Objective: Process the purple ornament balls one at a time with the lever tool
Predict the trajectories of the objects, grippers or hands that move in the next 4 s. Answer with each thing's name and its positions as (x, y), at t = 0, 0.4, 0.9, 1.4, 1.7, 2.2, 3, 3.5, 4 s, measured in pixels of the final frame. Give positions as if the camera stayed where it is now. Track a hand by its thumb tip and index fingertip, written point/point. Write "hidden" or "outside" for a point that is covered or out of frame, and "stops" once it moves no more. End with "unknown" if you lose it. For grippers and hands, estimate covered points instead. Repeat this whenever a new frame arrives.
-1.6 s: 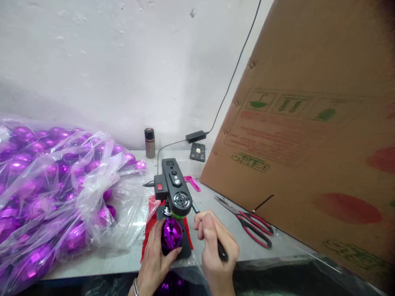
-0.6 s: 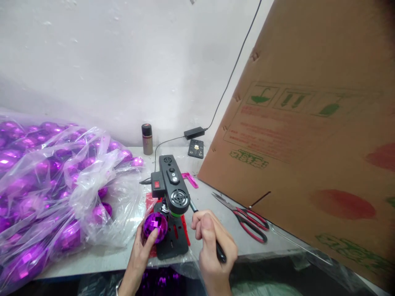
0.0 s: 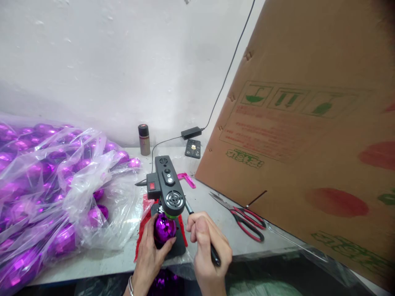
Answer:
purple faceted ornament ball: (165, 229) (165, 230) (155, 226) (168, 229) (169, 230) (170, 231) stops
left hand: (169, 233)/(158, 213) (168, 237)/(157, 215) (156, 227)/(151, 212) (174, 235)/(163, 213) stops
right hand: (201, 220)/(190, 245) (201, 218)/(193, 245) (199, 215)/(191, 243) (198, 216)/(195, 246) (199, 220)/(190, 244) (202, 231)/(190, 252) stops

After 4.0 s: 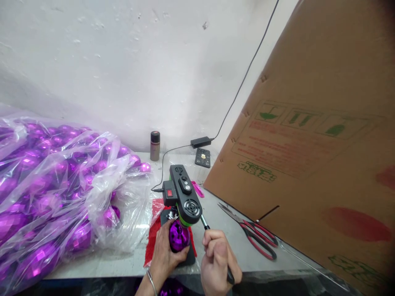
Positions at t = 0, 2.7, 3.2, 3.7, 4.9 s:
purple faceted ornament ball: (111, 217) (111, 216) (123, 213) (143, 251) (165, 233)
black lever handle of mini drill press: (218, 250) (221, 242) stops
left hand: (182, 245)/(173, 221) (100, 237)/(98, 221) (102, 234)/(104, 223) (125, 247)/(124, 232) (166, 234)/(154, 220)
right hand: (221, 239)/(206, 260) (109, 206)/(111, 203) (111, 222)/(126, 202) (149, 245)/(138, 237) unknown

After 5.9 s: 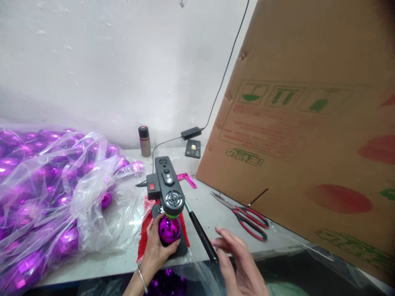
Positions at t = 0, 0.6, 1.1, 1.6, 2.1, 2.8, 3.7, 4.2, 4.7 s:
purple faceted ornament ball: (170, 230) (172, 232) (174, 233) (174, 232) (173, 232) (173, 233) (172, 269) hidden hidden
black lever handle of mini drill press: (201, 231) (203, 235) (201, 235) (202, 237) (202, 238) (197, 241) (203, 235) hidden hidden
left hand: (175, 238)/(163, 215) (176, 241)/(166, 217) (175, 240)/(168, 219) (175, 240)/(168, 218) (176, 239)/(167, 218) (177, 239)/(169, 217) (176, 269)/(166, 244) (130, 226)/(136, 221) (111, 206)/(117, 193)

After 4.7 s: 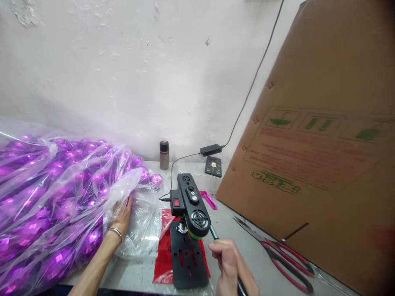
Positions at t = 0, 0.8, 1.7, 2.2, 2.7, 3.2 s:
purple faceted ornament ball: (127, 202) (161, 243) (182, 251) (185, 252) (187, 251) (189, 252)
left hand: (128, 214)/(135, 202) (160, 236)/(159, 232) (188, 261)/(174, 233) (191, 262)/(178, 234) (191, 264)/(179, 234) (197, 263)/(183, 235)

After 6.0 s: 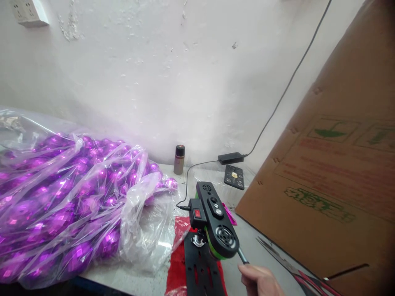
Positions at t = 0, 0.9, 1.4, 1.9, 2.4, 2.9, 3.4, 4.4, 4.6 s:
purple faceted ornament ball: (148, 199) (155, 204) (181, 248) (194, 267) (202, 269) stops
black lever handle of mini drill press: hidden hidden (261, 289) outside outside outside outside outside outside

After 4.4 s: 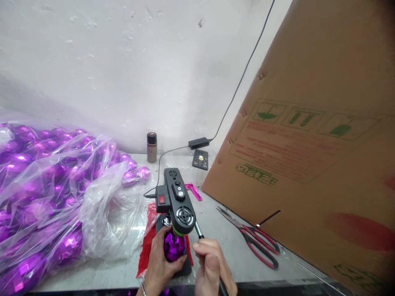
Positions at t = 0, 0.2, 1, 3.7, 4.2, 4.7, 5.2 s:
clear plastic bag of purple ornaments: (63, 201) (63, 201) (63, 201) hidden (11, 193) (14, 201) (17, 202)
black lever handle of mini drill press: (212, 262) (212, 262) (199, 265) (220, 245) stops
right hand: (203, 253)/(187, 250) (204, 254)/(187, 250) (199, 268)/(184, 258) unknown

